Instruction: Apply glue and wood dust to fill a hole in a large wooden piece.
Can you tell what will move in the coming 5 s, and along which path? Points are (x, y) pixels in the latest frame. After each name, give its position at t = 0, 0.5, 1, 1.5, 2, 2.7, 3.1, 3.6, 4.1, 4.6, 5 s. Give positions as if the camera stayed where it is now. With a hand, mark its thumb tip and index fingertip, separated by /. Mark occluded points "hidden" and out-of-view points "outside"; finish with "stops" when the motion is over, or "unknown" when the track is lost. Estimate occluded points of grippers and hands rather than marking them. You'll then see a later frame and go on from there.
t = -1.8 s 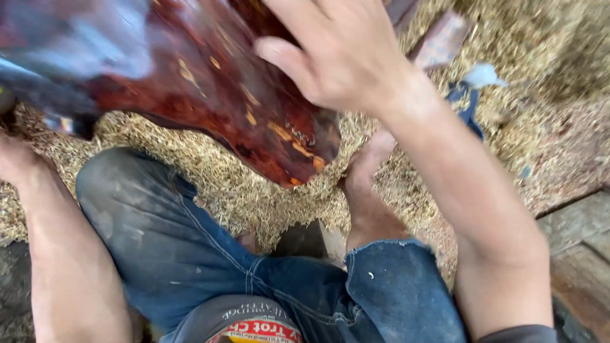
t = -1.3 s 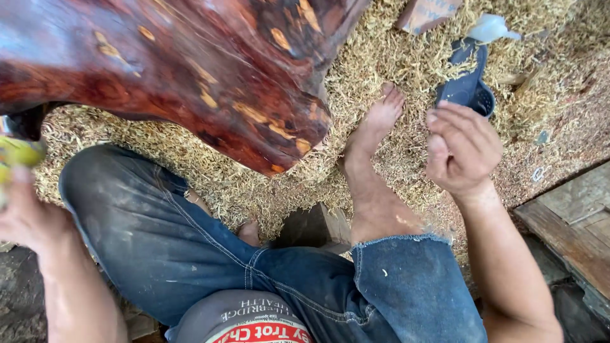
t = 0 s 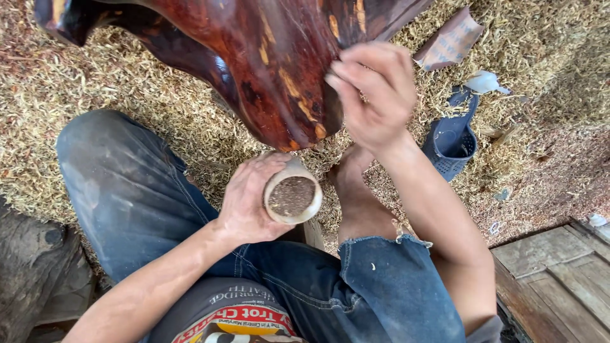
cut plastic container of wood dust with yellow label: (293, 193) (270, 190) (270, 180) (268, 177) (272, 176) (292, 170) (294, 175) (296, 163) (294, 176) (280, 186) (278, 180)
left hand: (305, 213)/(285, 167) (279, 211)/(261, 162) (276, 206)/(258, 156) (279, 202)/(257, 155) (276, 206)/(259, 153) (281, 201)/(265, 151) (281, 204)/(267, 155) (276, 202)/(253, 148) (283, 208)/(265, 155) (281, 214)/(266, 164) (283, 208)/(266, 162)
right hand: (336, 81)/(342, 75) (352, 88)/(327, 74) (352, 64)/(327, 47) (349, 48)/(315, 18) (347, 85)/(325, 68) (360, 86)/(324, 66) (351, 86)/(317, 74) unknown

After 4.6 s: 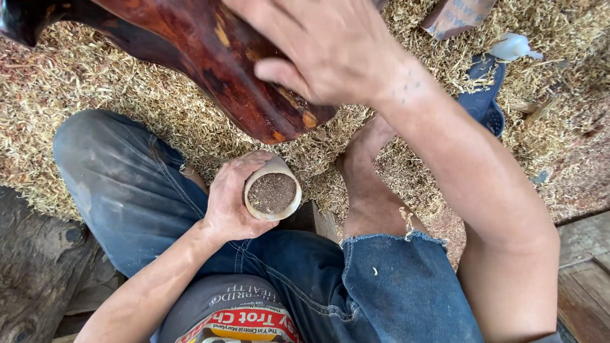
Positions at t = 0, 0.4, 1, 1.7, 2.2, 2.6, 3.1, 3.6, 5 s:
left hand: (281, 215)/(263, 166) (283, 209)/(263, 163) (301, 204)/(262, 167) (295, 208)/(261, 172) (289, 203)/(261, 161) (288, 205)/(264, 160) (287, 204)/(265, 159) (287, 204)/(267, 158) (283, 201)/(263, 157)

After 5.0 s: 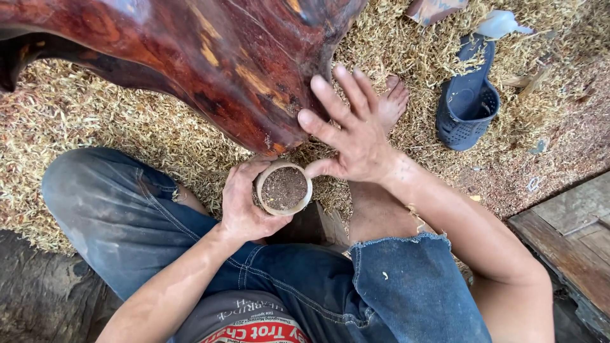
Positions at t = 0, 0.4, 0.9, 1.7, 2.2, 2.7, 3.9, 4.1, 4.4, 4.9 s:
cut plastic container of wood dust with yellow label: (284, 188) (283, 192) (285, 194) (271, 192) (289, 191) (303, 187) (300, 189) (304, 190) (307, 189) (302, 192)
left hand: (294, 203)/(268, 164) (296, 206)/(269, 167) (295, 207)/(271, 168) (283, 210)/(253, 170) (300, 207)/(270, 171) (319, 202)/(285, 167) (310, 202)/(287, 163) (308, 203)/(290, 164) (309, 206)/(292, 164) (305, 210)/(292, 166)
right hand: (308, 175)/(299, 114) (293, 189)/(283, 123) (284, 190)/(266, 109) (309, 187)/(299, 131) (326, 202)/(318, 184) (320, 192)/(320, 186) (289, 194)/(278, 120) (279, 190)/(269, 108) (289, 193)/(273, 111) (310, 189)/(296, 120)

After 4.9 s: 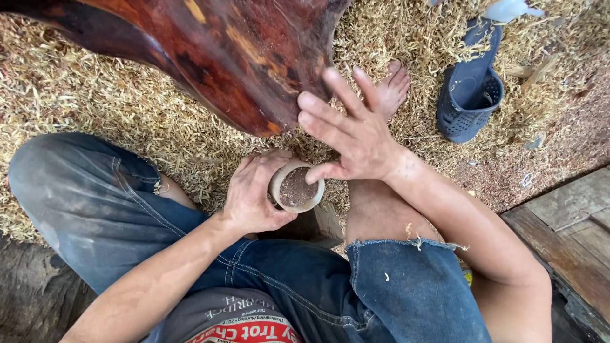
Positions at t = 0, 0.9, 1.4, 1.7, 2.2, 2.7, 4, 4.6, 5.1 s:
cut plastic container of wood dust with yellow label: (296, 187) (299, 189) (296, 201) (300, 200) (311, 195) (308, 219) (370, 166) (12, 264) outside
left hand: (298, 205)/(288, 159) (301, 206)/(288, 162) (306, 212)/(296, 166) (305, 212)/(295, 168) (304, 209)/(294, 164) (313, 222)/(299, 175) (388, 168)/(356, 126) (70, 233)/outside unknown
right hand: (306, 184)/(297, 110) (339, 181)/(341, 110) (297, 198)/(279, 144) (348, 177)/(338, 111) (291, 175)/(266, 91) (320, 197)/(302, 141) (391, 159)/(393, 150) (309, 38)/outside (311, 81)/outside

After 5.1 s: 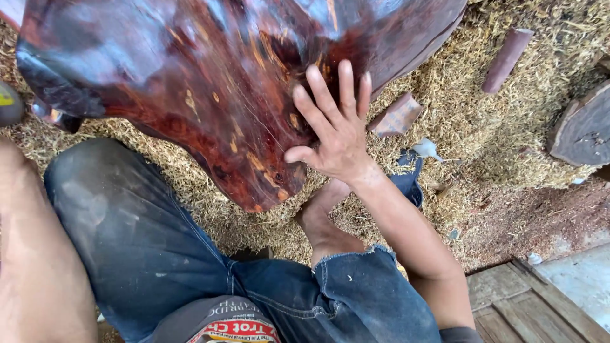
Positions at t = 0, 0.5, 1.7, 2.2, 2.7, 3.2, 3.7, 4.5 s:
cut plastic container of wood dust with yellow label: (21, 172) outside outside stops
right hand: (289, 159)/(302, 90) (278, 178)/(299, 104) (263, 155)/(263, 68) (270, 151)/(270, 77) (260, 127)/(257, 48) (256, 127)/(260, 40) (239, 107)/(256, 15) (244, 126)/(256, 34)

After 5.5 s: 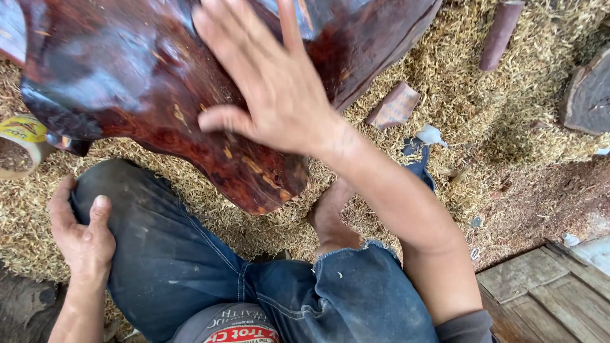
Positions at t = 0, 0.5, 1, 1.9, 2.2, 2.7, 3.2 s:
small white glue bottle: (430, 135) (430, 135) (430, 135) (430, 135) (430, 135) (411, 143) (413, 141)
left hand: (110, 197)/(72, 184) (106, 199)/(82, 184) (129, 232)/(40, 196) (254, 99)/(204, 46) (287, 283)/(303, 222) (297, 269)/(310, 222) (308, 190)/(290, 134)
right hand: (205, 131)/(210, 22) (264, 155)/(255, 80) (295, 165)/(303, 89) (393, 181)/(384, 174) (407, 172)/(414, 170) (399, 140)/(421, 131) (419, 133)/(431, 136)

